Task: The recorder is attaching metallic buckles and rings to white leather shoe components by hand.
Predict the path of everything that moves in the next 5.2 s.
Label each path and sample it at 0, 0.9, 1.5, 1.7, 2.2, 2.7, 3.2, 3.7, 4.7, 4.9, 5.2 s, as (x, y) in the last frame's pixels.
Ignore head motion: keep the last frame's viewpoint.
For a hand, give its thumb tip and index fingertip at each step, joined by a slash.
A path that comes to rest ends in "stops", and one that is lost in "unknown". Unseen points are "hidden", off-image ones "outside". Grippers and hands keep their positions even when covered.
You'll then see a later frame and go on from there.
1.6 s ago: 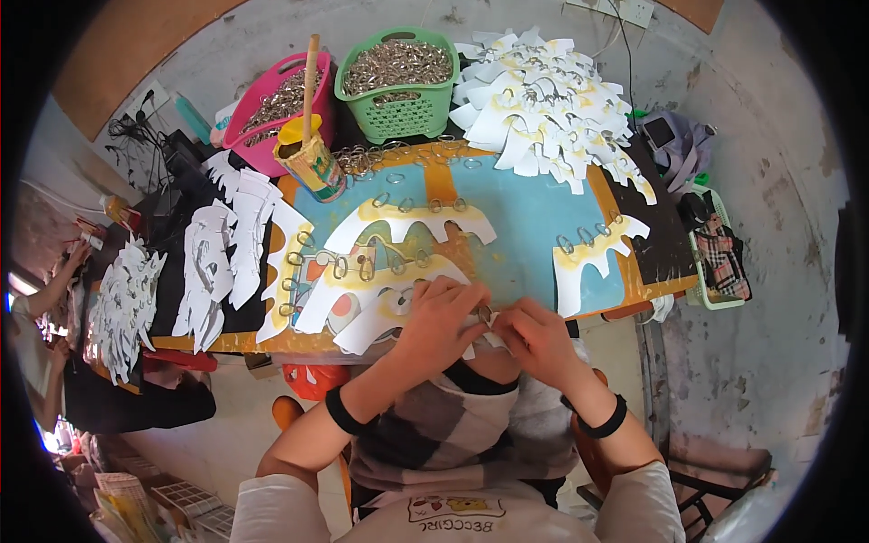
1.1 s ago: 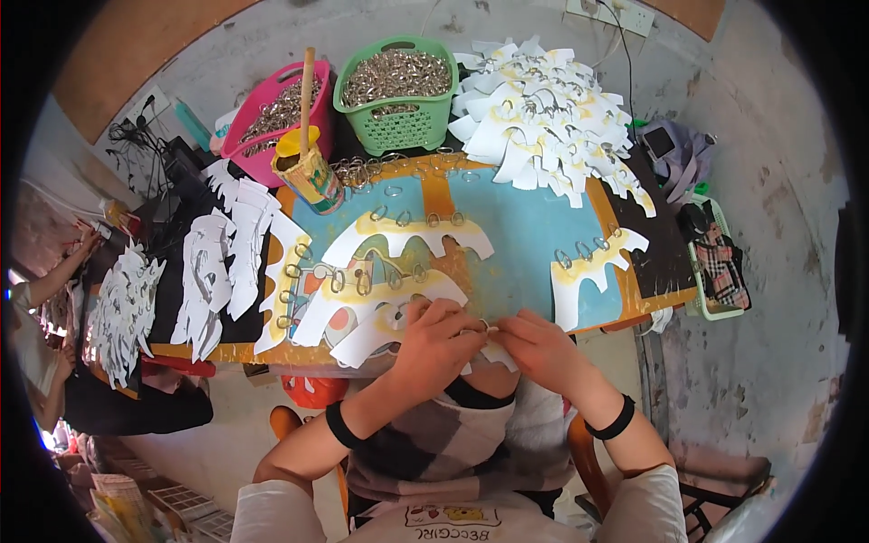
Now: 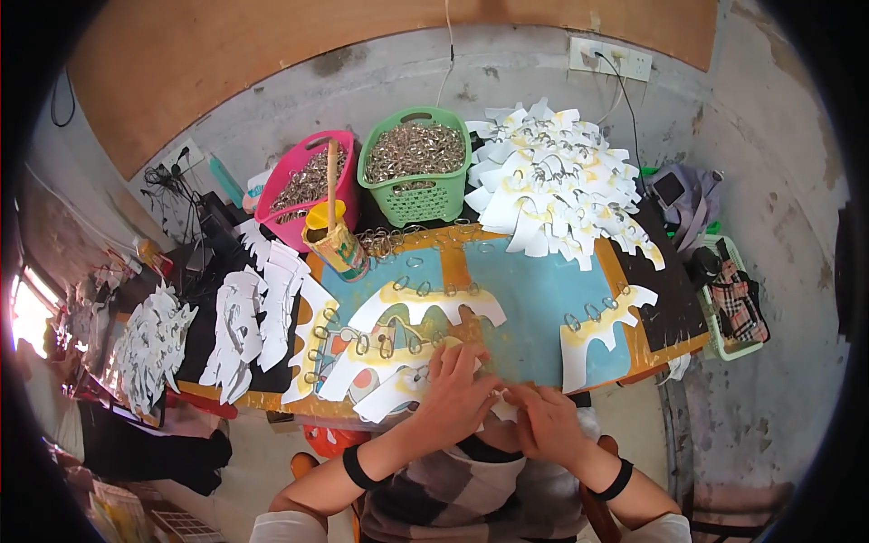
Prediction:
white leather shoe piece with metal rings: (418, 376) (416, 379) (454, 392) (458, 397) (476, 398) (498, 425) (503, 439) (468, 420) (445, 424) (441, 416) (441, 413)
left hand: (495, 395)/(501, 384) (484, 405)/(493, 396) (476, 424)/(492, 402) (483, 430)/(492, 408) (478, 430)/(491, 405) (492, 421)/(487, 416) (489, 438)/(488, 434) (504, 489)/(491, 474) (493, 439)/(483, 432) (491, 435)/(484, 438) (476, 422)/(476, 435)
right hand: (526, 416)/(514, 386) (512, 415)/(506, 382) (523, 426)/(509, 396) (522, 427)/(511, 404) (511, 394)/(521, 387) (512, 419)/(512, 405) (519, 424)/(515, 424) (511, 395)/(511, 398) (504, 433)/(510, 418) (507, 428)/(507, 417) (513, 419)/(508, 414)

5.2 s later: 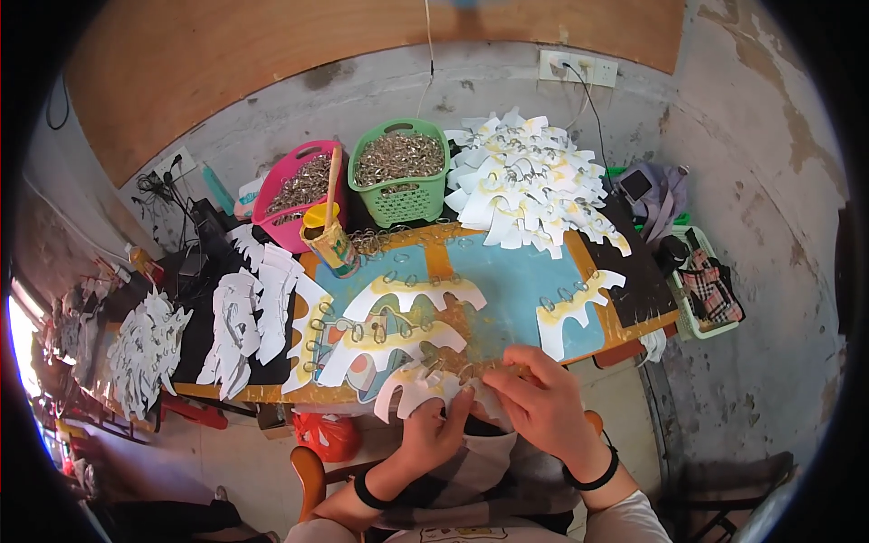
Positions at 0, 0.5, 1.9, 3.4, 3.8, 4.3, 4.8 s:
white leather shoe piece with metal rings: (434, 386) (436, 369) (435, 374) (450, 383) (449, 366) (449, 368) (443, 371)
left hand: (466, 395)/(468, 409) (470, 380)/(468, 401) (449, 371)/(455, 370) (461, 390)/(465, 385) (461, 387)/(466, 381) (469, 395)/(468, 374) (457, 384)/(460, 379)
right hand: (501, 385)/(495, 378) (494, 389)/(484, 375) (485, 388)/(494, 390) (494, 391)/(487, 381) (495, 393)/(490, 379) (481, 395)/(489, 389) (486, 403)/(480, 389)

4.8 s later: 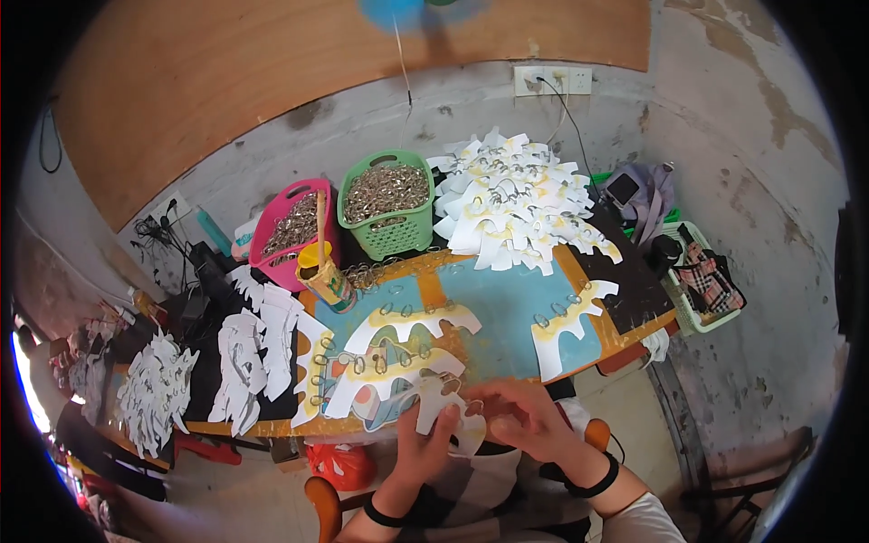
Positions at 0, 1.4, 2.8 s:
white leather shoe piece with metal rings: (440, 398) (454, 420) (426, 411)
left hand: (456, 409)/(458, 404) (468, 430)/(467, 422) (443, 416)/(445, 407)

